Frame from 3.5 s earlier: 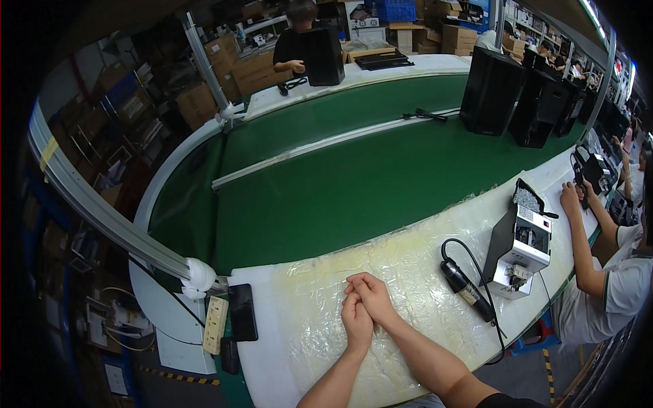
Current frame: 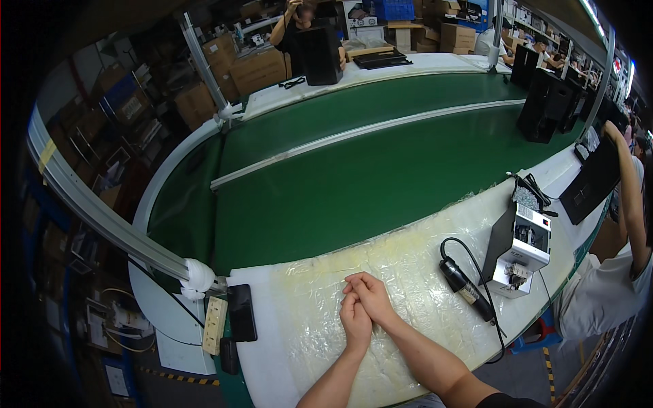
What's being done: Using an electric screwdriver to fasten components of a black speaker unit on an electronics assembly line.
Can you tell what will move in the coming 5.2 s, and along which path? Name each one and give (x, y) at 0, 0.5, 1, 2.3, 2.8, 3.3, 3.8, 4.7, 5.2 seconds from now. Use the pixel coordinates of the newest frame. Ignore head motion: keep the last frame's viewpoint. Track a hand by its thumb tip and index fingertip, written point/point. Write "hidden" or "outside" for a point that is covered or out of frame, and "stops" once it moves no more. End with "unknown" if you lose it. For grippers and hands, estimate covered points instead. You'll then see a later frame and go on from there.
black speaker unit with power cord: (320, 56) (320, 56) (320, 56) (320, 56) (320, 56) (320, 56) (320, 56) (441, 113) (428, 143)
left hand: (358, 298)/(367, 298) (359, 298)/(368, 298) (360, 298)/(370, 298) (366, 300)/(375, 300) (365, 301)/(374, 299) (364, 300)/(373, 297) (358, 211)/(361, 207) (420, 107)/(415, 91) (436, 77)/(412, 97)

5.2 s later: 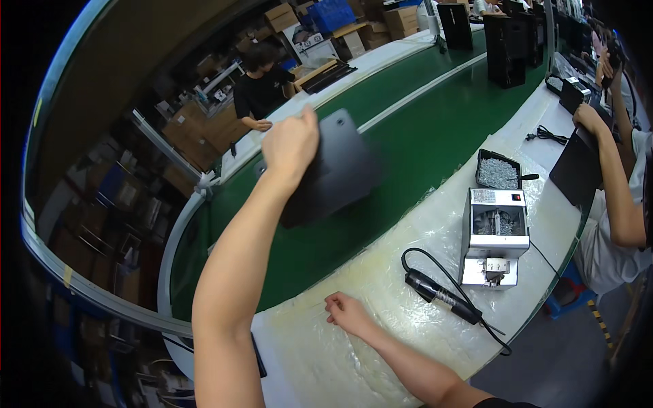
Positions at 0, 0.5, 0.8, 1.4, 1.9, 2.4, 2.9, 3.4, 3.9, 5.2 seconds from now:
black speaker unit with power cord: (324, 173) (299, 251) (281, 302) (336, 378) (339, 389) stops
black electric screwdriver: (443, 297) (443, 297) (443, 297) (443, 297) (442, 304) (586, 273) (536, 253) (313, 388) (271, 360) (524, 282)
left hand: (306, 106)/(299, 133) (219, 221)/(239, 251) (171, 277)/(203, 307) (253, 373)/(257, 392) (217, 355)/(233, 367) (367, 349)/(355, 324) (369, 349)/(356, 326) (375, 349)/(357, 333) (377, 349)/(357, 334) (293, 383)/(281, 366)
right hand: (330, 304)/(327, 302) (367, 267)/(364, 265) (370, 264)/(368, 254) (421, 306)/(420, 300) (440, 311)/(449, 288) (580, 258)/(613, 223) (507, 251)/(545, 225) (257, 402)/(304, 246) (258, 367)/(282, 305) (509, 266)/(543, 234)

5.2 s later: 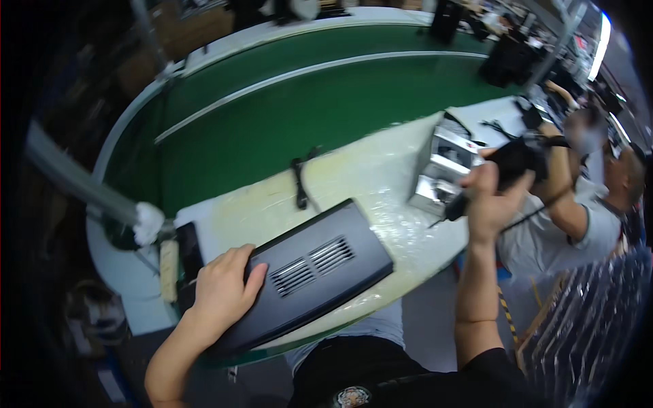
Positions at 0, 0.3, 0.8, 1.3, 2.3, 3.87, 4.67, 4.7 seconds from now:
black speaker unit with power cord: (288, 280) (288, 280) (288, 280) (288, 280) (249, 268) hidden (321, 198) (318, 199)
black electric screwdriver: (492, 176) (384, 180) (203, 186) (189, 189) (499, 159) outside (538, 152) (529, 156)
left hand: (263, 268)/(250, 248) (260, 275)/(245, 254) (265, 273)/(247, 257) (265, 274)/(248, 258) (123, 226)/(151, 226) unknown
right hand: (482, 162)/(506, 149) (421, 145)/(440, 30) (170, 234)/(205, 105) (167, 249)/(176, 175) (482, 151)/(510, 147) unknown

